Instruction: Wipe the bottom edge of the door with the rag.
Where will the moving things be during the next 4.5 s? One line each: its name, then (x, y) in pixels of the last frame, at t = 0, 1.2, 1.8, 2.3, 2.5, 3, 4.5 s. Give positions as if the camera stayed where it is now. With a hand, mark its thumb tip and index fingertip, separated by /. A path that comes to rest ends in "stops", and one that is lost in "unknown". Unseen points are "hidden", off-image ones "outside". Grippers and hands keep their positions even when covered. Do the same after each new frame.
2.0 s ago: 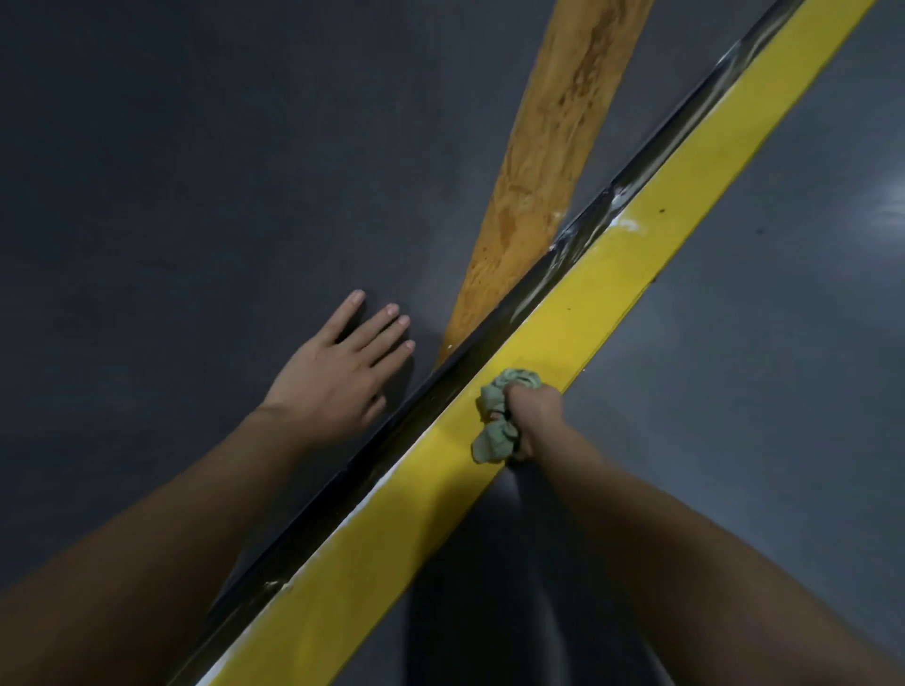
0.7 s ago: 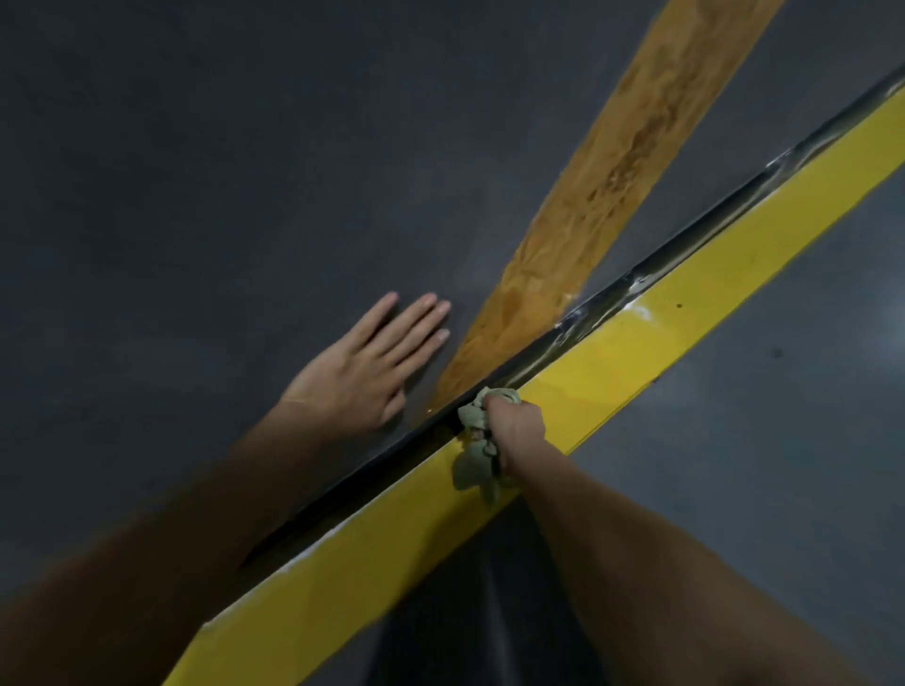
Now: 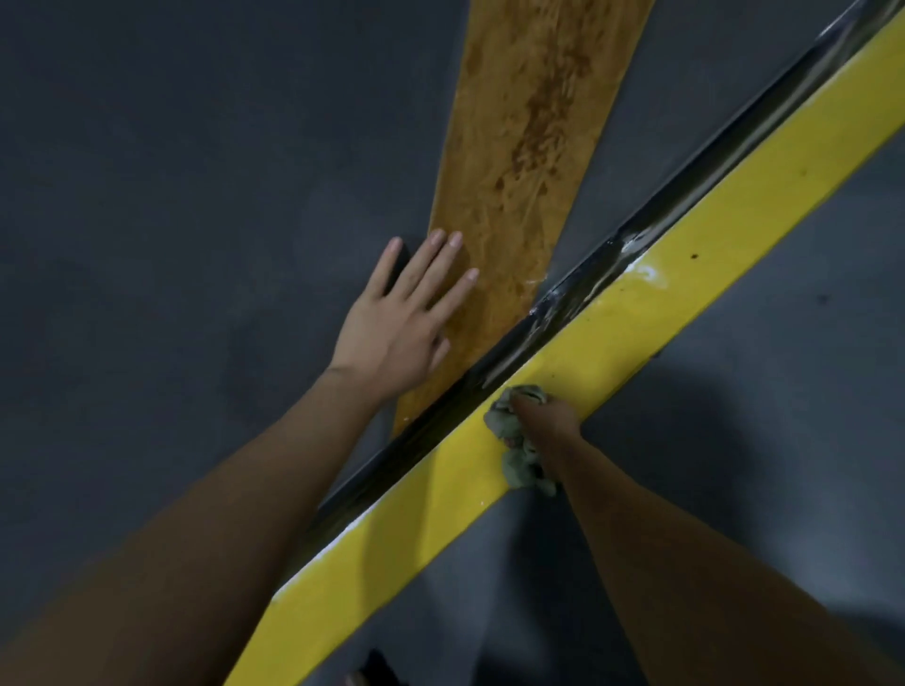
light green rag: (515, 433) (526, 377) (563, 332) (574, 316) (582, 281) (521, 337) (522, 372)
left hand: (444, 325)/(472, 260) (483, 291)/(506, 223) (488, 292)/(511, 225) (489, 291)/(512, 222) stops
right hand: (514, 397)/(509, 415) (528, 347)/(527, 356) (568, 298)/(569, 312) (583, 286)/(587, 289) (578, 287)/(580, 273) (512, 356)/(522, 323) (532, 338)/(529, 337)

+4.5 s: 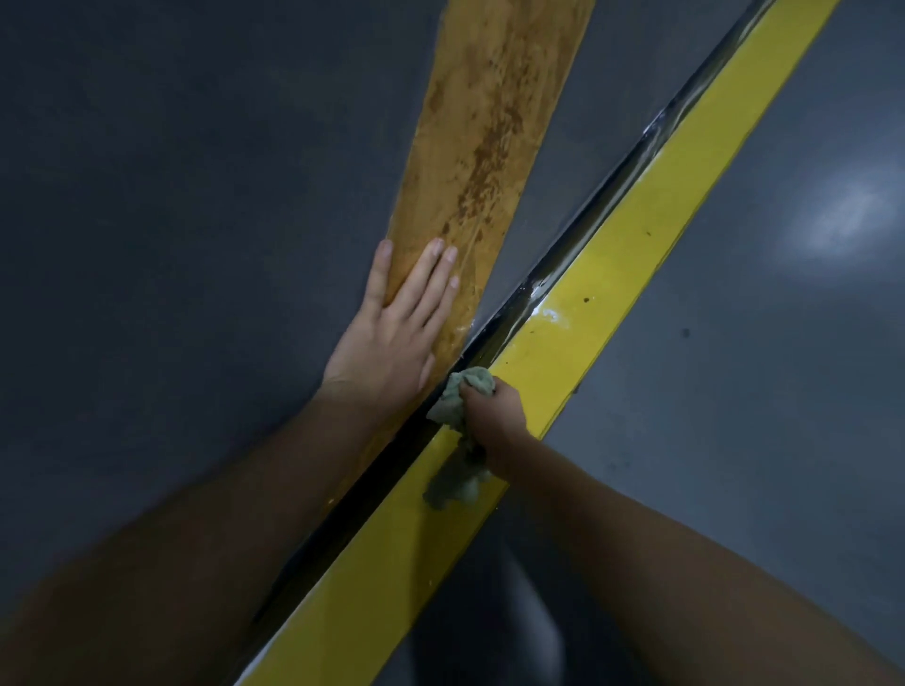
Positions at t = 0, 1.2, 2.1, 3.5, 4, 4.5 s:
light green rag: (458, 424) (529, 299) (561, 288) (558, 302) (496, 378) (546, 303)
left hand: (441, 340)/(461, 264) (482, 319)/(504, 264) (476, 294)/(501, 243) (568, 201)/(591, 131) (568, 196)/(590, 127) (562, 202)/(591, 131)
right hand: (466, 386)/(460, 386) (513, 310)/(525, 302) (572, 282)/(571, 275) (568, 274)/(574, 272) (501, 357)/(500, 345) (553, 291)/(556, 290)

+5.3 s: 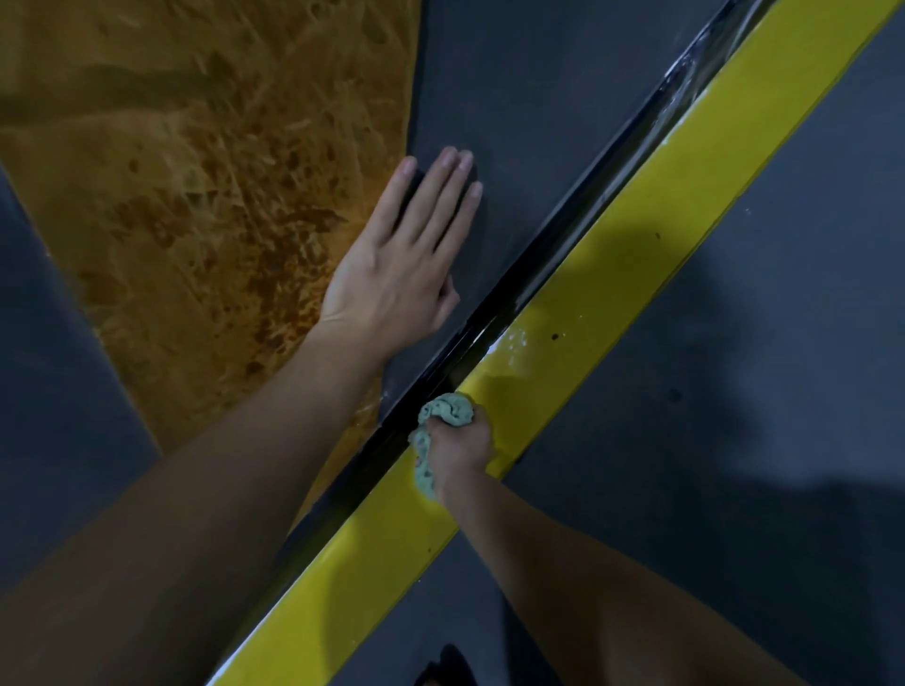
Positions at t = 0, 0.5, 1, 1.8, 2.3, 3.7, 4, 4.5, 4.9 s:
light green rag: (434, 434) (490, 384) (470, 399) (486, 355) (579, 248) (593, 306) (574, 298) (625, 251) (661, 217)
left hand: (458, 265)/(483, 170) (460, 269)/(483, 169) (458, 256)/(480, 159) (461, 271)/(485, 172) (458, 268)/(484, 171) (469, 273)/(484, 179) (496, 279)/(518, 185) (613, 86)/outside (585, 114)/(619, 31)
right hand: (435, 417)/(450, 404) (499, 366)/(511, 363) (485, 356)/(473, 371) (499, 320)/(492, 326) (607, 233)/(600, 219) (615, 260)/(603, 277) (587, 250)/(576, 262) unknown

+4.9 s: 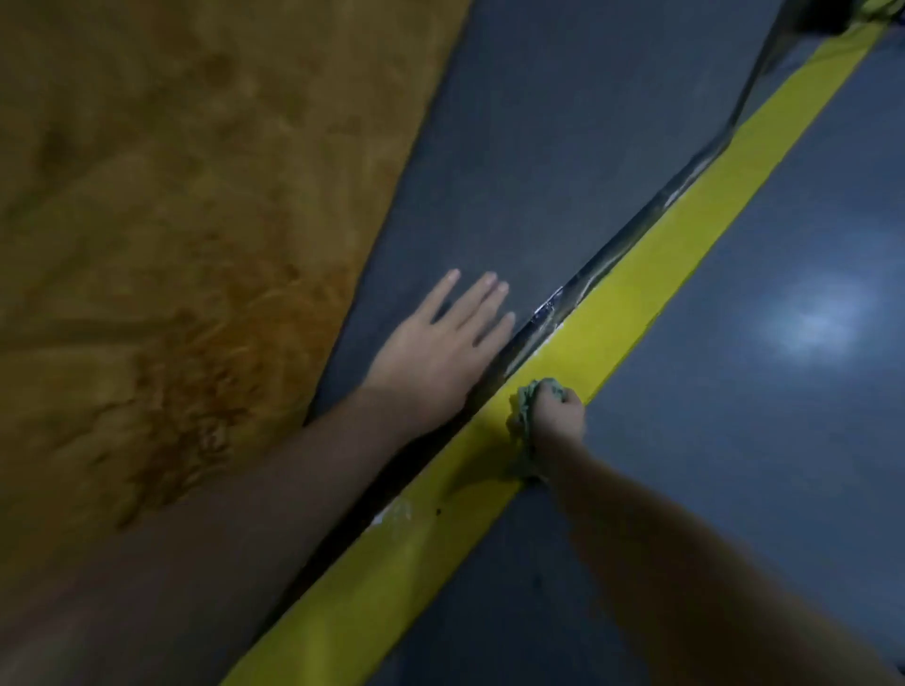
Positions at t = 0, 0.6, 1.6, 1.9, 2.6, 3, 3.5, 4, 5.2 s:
light green rag: (527, 419) (514, 422) (542, 414) (506, 399) (528, 358) (529, 353) (529, 338) (584, 283) (517, 366)
left hand: (468, 355)/(495, 306) (493, 281)/(524, 230) (543, 270)/(573, 228) (547, 269)/(574, 228) (545, 267)/(571, 226) (548, 266)/(573, 226) (558, 263)/(574, 228) (551, 266)/(577, 221) (547, 267)/(575, 226)
right hand: (544, 378)/(534, 395) (546, 391)/(527, 404) (538, 384)/(537, 378) (515, 373)/(513, 373) (525, 343)/(523, 341) (543, 328)/(542, 324) (523, 351)/(527, 321) (577, 310)/(582, 271) (518, 395)/(508, 347)

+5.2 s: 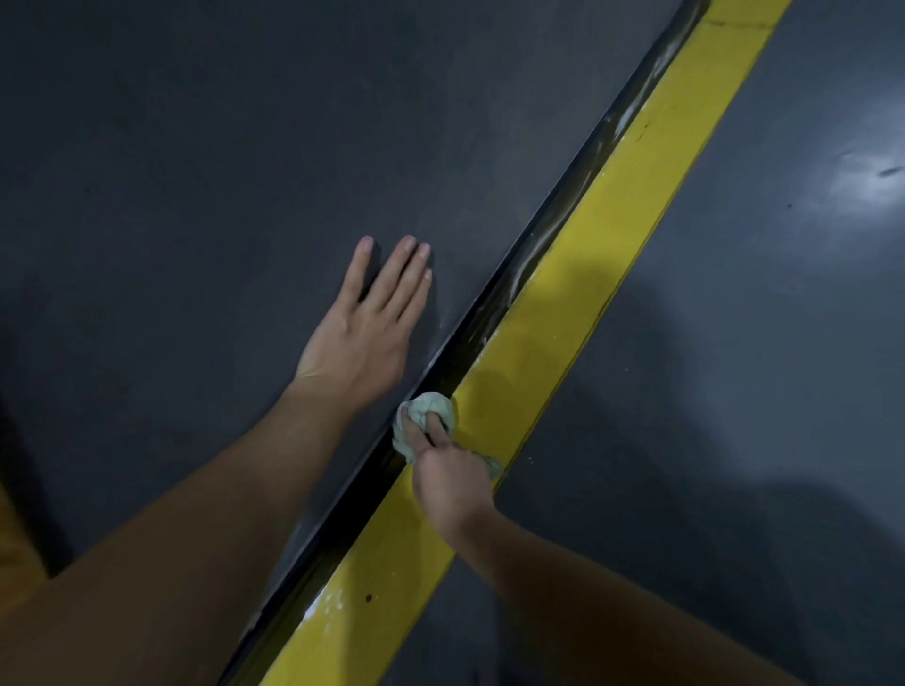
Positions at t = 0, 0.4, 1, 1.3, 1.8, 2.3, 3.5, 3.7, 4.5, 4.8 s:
light green rag: (424, 423) (452, 394) (460, 396) (460, 390) (483, 379) (548, 318) (556, 285) (561, 277) (536, 266) (534, 268)
left hand: (409, 323)/(433, 259) (413, 323)/(434, 259) (410, 319)/(434, 256) (410, 319)/(436, 257) (422, 322)/(438, 252) (483, 260)/(484, 206) (540, 146)/(560, 85) (533, 150)/(560, 79) (544, 142)/(565, 80) (546, 143)/(567, 78)
right hand: (430, 459)/(409, 403) (461, 369)/(459, 360) (465, 361)/(455, 356) (466, 358)/(470, 341) (480, 355)/(480, 348) (549, 290)/(542, 293) (560, 268)/(557, 272) (564, 247)/(553, 256) (544, 238)/(536, 236) (522, 254)/(524, 256)

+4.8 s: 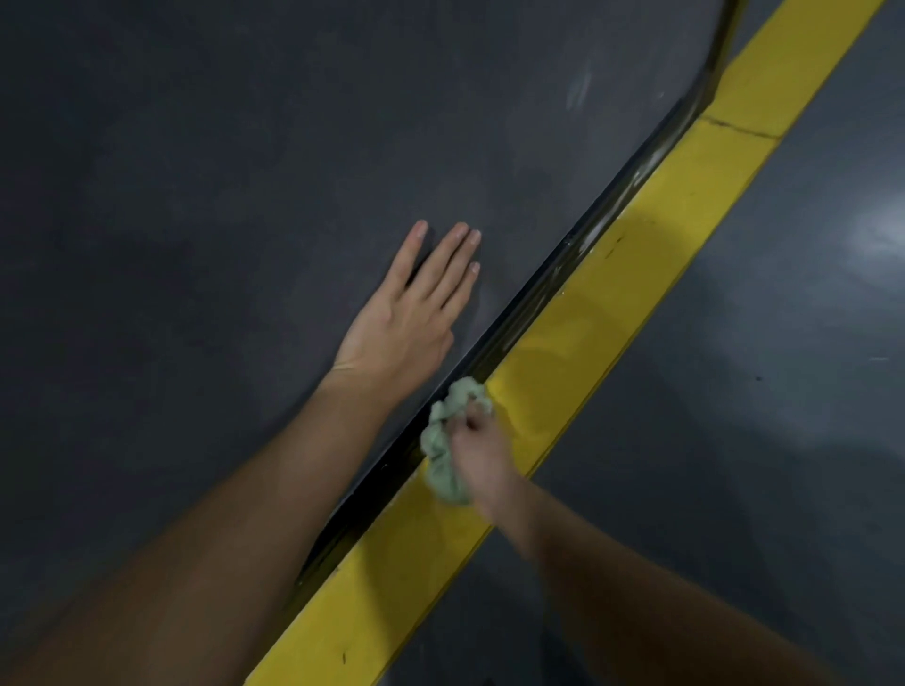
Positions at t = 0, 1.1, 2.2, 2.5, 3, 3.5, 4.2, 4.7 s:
light green rag: (447, 436) (532, 329) (505, 385) (548, 345) (561, 323) (554, 312) (575, 264) (621, 224)
left hand: (459, 317)/(487, 249) (459, 316)/(487, 247) (466, 316)/(491, 244) (475, 314)/(491, 239) (522, 252)/(531, 180) (518, 255)/(543, 185) (567, 141)/(597, 68) (567, 139)/(605, 67)
right hand: (435, 417)/(437, 418) (541, 307)/(527, 310) (509, 358)/(499, 352) (556, 319)/(534, 319) (569, 289)/(553, 287) (570, 277)/(558, 268) (591, 249)/(591, 241) (620, 217)/(629, 208)

